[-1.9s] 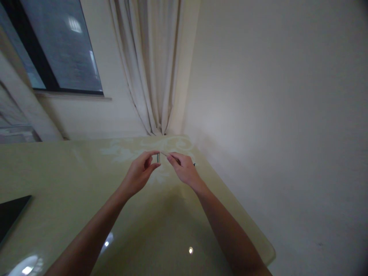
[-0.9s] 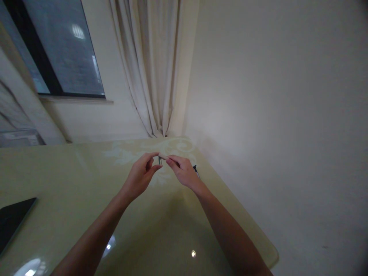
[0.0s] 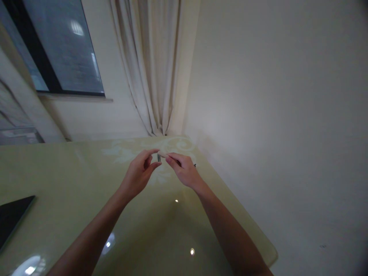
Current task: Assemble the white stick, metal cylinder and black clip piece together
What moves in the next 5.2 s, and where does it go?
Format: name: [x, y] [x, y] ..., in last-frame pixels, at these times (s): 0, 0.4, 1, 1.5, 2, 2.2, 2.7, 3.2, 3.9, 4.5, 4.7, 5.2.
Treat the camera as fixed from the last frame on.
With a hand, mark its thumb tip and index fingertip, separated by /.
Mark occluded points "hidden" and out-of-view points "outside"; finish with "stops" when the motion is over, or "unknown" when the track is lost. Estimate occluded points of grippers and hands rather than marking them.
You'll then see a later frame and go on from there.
right hand: [165, 158]/[161, 159] [165, 158]/[160, 159] [166, 158]/[162, 163] [164, 160]/[161, 165] [166, 157]/[163, 161] [165, 158]/[160, 161] [168, 155]/[165, 160] [165, 159]/[162, 163] [165, 158]/[167, 167] stops

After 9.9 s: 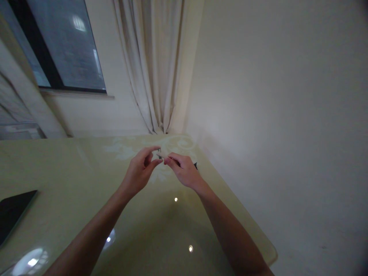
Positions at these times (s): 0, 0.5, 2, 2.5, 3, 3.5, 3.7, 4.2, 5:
small green razor blade cartridge: [160, 153] [159, 154] [161, 155] [161, 155] [161, 155] [159, 153] [158, 151] [180, 172] [187, 171]
white toothbrush with dark bristles: [170, 160] [173, 156] [171, 158] [173, 156] [172, 157] [167, 162] [168, 160] [209, 166] [209, 170]
left hand: [160, 159]/[160, 148] [159, 159]/[159, 149] [161, 159]/[161, 149] [161, 160]/[161, 150] [161, 160]/[162, 150] [159, 158]/[160, 149] [159, 157]/[158, 148] [180, 176]/[180, 168] [188, 174]/[185, 168]
right hand: [165, 157]/[165, 165] [168, 156]/[168, 164] [167, 157]/[167, 164] [169, 155]/[169, 163] [168, 155]/[168, 164] [165, 158]/[165, 167] [163, 158]/[164, 167] [202, 156]/[200, 163] [205, 172]/[202, 173]

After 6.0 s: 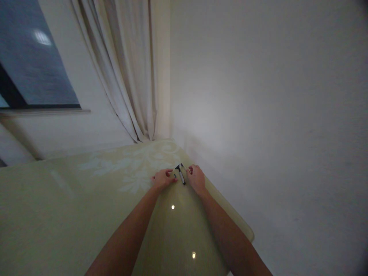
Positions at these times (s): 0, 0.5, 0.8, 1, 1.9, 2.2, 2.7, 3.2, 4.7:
small green razor blade cartridge: [174, 176] [174, 174] [174, 173] [175, 175] [158, 177] [151, 178] [142, 181] [133, 184] [122, 187]
black and silver razor handle: [182, 176] [182, 176] [182, 176] [182, 176] [182, 176] [182, 176] [182, 176] [183, 177] [156, 179]
dark razor blade cartridge: [178, 166] [178, 166] [178, 166] [178, 166] [178, 166] [178, 166] [178, 166] [177, 168] [153, 167]
left hand: [176, 179]/[172, 171] [176, 176]/[172, 173] [175, 176]/[173, 176] [167, 176]/[169, 179] [144, 179]/[145, 175] [154, 183]/[151, 174] [151, 182]/[149, 177] [134, 187]/[134, 181] [159, 192]/[160, 184]
right hand: [188, 170]/[188, 169] [188, 170]/[188, 170] [188, 170]/[188, 169] [186, 170]/[186, 169] [169, 176]/[168, 174] [152, 179]/[151, 179] [144, 180]/[147, 181] [180, 169]/[181, 168] [156, 176]/[157, 178]

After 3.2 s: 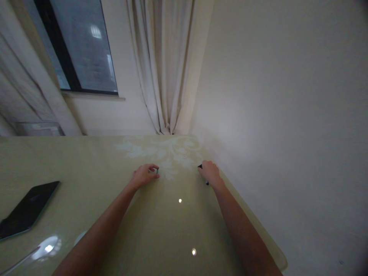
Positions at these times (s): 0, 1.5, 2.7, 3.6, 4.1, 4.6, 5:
small green razor blade cartridge: [157, 172] [149, 172] hidden [149, 173] stops
white toothbrush with dark bristles: [211, 176] [211, 176] [211, 175] [163, 174] stops
black and silver razor handle: [205, 176] [181, 173] [156, 173] stops
dark razor blade cartridge: [200, 166] [179, 161] [155, 163] stops
left hand: [157, 175]/[157, 169] [181, 186]/[183, 179] [154, 184]/[158, 182] [147, 176]/[148, 171] [147, 175]/[148, 171] [147, 176]/[146, 172] [143, 165]/[145, 170]
right hand: [201, 167]/[202, 167] [179, 170]/[179, 172] [210, 174]/[210, 172] [163, 172]/[163, 168] [166, 173]/[170, 174] [173, 177]/[173, 177] [176, 167]/[177, 175]

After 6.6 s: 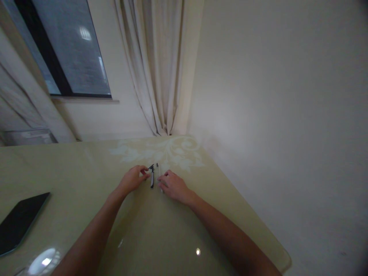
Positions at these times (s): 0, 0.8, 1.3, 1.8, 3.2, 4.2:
black and silver razor handle: [152, 178] [162, 165] [180, 161] [176, 170] [182, 164] [195, 152]
dark razor blade cartridge: [151, 166] [163, 153] [172, 152] [165, 164] [163, 161] [188, 170]
left hand: [149, 174]/[148, 172] [161, 171]/[158, 174] [161, 158]/[164, 160] [170, 173]/[171, 158] [168, 168]/[169, 156] [192, 176]/[187, 168]
right hand: [159, 184]/[157, 180] [169, 159]/[167, 166] [175, 154]/[177, 165] [173, 163]/[172, 177] [181, 156]/[182, 170] [194, 141]/[192, 154]

